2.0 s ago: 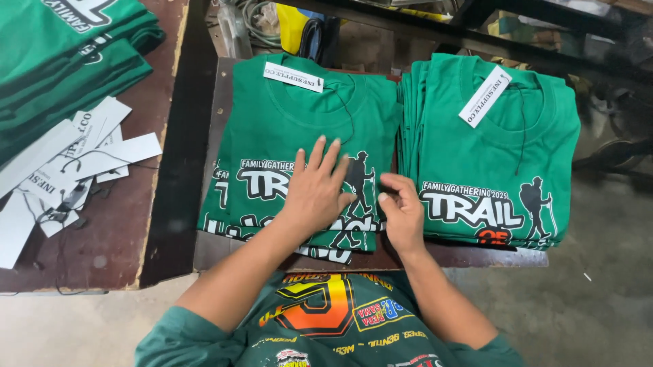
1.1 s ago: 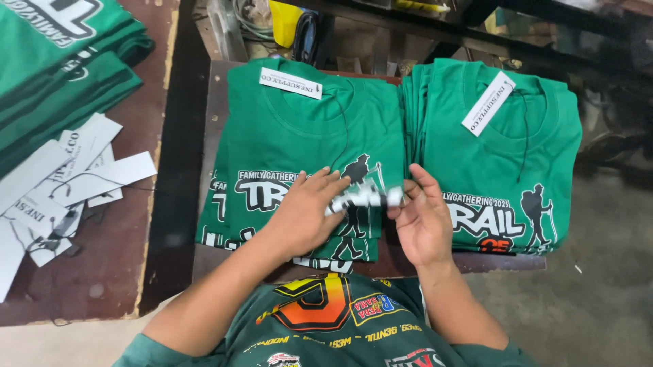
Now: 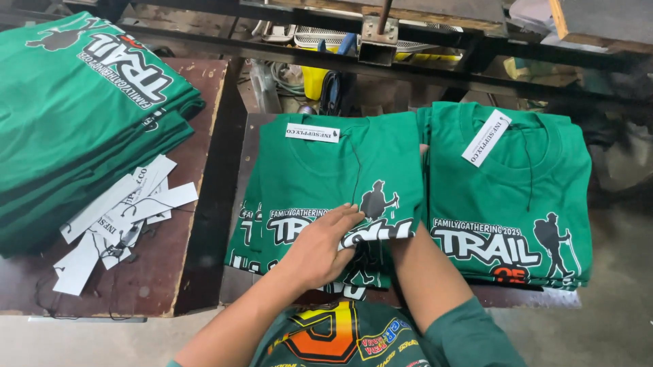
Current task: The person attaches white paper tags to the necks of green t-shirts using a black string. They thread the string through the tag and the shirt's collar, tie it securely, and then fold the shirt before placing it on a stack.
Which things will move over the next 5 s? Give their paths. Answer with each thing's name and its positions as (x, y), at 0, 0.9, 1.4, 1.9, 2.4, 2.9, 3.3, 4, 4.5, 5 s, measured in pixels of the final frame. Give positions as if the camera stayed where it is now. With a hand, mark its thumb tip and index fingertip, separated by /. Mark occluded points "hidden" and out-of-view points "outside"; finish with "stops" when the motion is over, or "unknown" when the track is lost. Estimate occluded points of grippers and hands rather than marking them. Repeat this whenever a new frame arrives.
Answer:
folded green t-shirt: (339, 189) (494, 147) (504, 186) (488, 181) stops
left hand: (350, 247)/(363, 217) (524, 228)/(536, 202) (541, 272)/(549, 227) (535, 159)/(542, 134) (513, 146)/(500, 105) (519, 185)/(510, 136) (493, 222)/(484, 171) (203, 187)/(167, 160) (111, 219)/(102, 203) (114, 217)/(99, 206)
right hand: (400, 137)/(370, 132) (488, 181)/(465, 173) (575, 138)/(548, 133) (601, 152)/(620, 125) (526, 152)/(538, 126) (531, 158)/(556, 132) (533, 160)/(552, 132) (250, 174)/(240, 147) (156, 208)/(141, 186) (144, 206)/(138, 186)

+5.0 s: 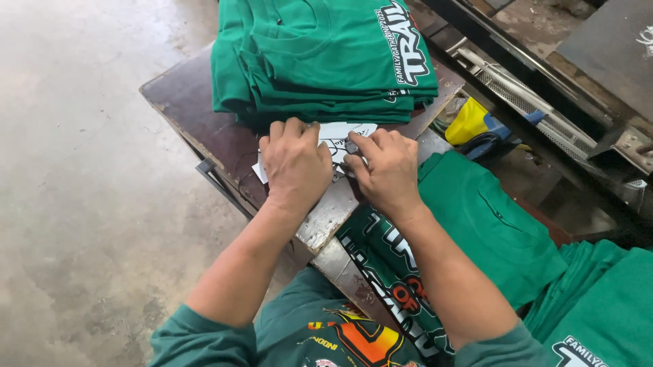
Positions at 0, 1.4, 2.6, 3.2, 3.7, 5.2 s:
white paper tag with black string: (342, 131) (340, 126) (454, 111) (472, 202) (479, 204) (448, 209)
left hand: (318, 145)/(316, 130) (322, 131)/(316, 112) (428, 94)/(413, 105) (449, 204)/(450, 186) (475, 224)/(480, 212) (442, 234)/(440, 200)
right hand: (345, 154)/(350, 136) (367, 134)/(363, 136) (465, 139)/(457, 136) (493, 238)/(499, 229) (464, 237)/(467, 227) (462, 273)/(465, 266)

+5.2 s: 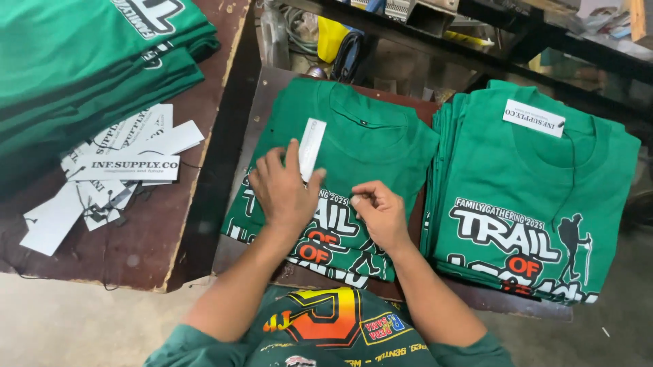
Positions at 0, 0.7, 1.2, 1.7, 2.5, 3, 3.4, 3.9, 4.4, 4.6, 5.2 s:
white paper tag with black string: (311, 148) (310, 148) (308, 147) (308, 149) (309, 150) (305, 151) (298, 155) (295, 152) stops
left hand: (319, 175)/(294, 144) (346, 190)/(352, 185) (337, 176)/(341, 168) (362, 186)/(362, 175) (359, 183)/(356, 181) (344, 172)/(339, 177) (341, 157)/(336, 162) (343, 111)/(343, 111) (342, 109)/(341, 110) (337, 107)/(338, 109) (342, 110)/(341, 113)
right hand: (355, 200)/(354, 191) (361, 200)/(364, 194) (367, 181)/(367, 177) (365, 182)/(368, 177) (365, 181)/(371, 175) (361, 169)/(376, 145) (355, 172)/(368, 146) (355, 176)/(361, 147) (361, 120)/(359, 116) (356, 117)/(356, 117) (356, 114)/(360, 115)

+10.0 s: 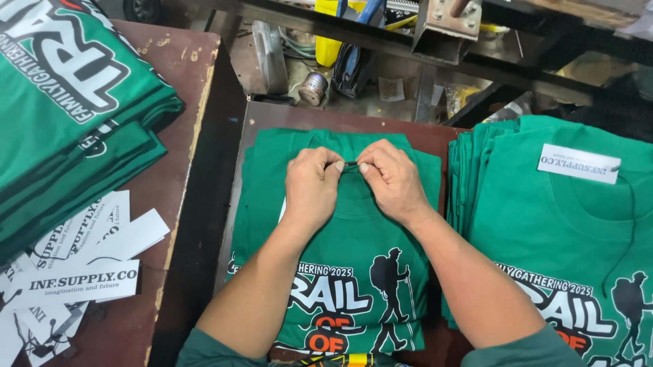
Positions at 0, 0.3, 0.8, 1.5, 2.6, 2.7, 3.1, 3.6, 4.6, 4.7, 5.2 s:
right hand: (360, 162)/(359, 169) (360, 162)/(357, 168) (359, 163)/(358, 168) (359, 163)/(359, 168) (358, 164)/(357, 169) (358, 164)/(356, 169) (359, 164)/(359, 170) (359, 165)/(358, 170) (355, 169)/(359, 175) stops

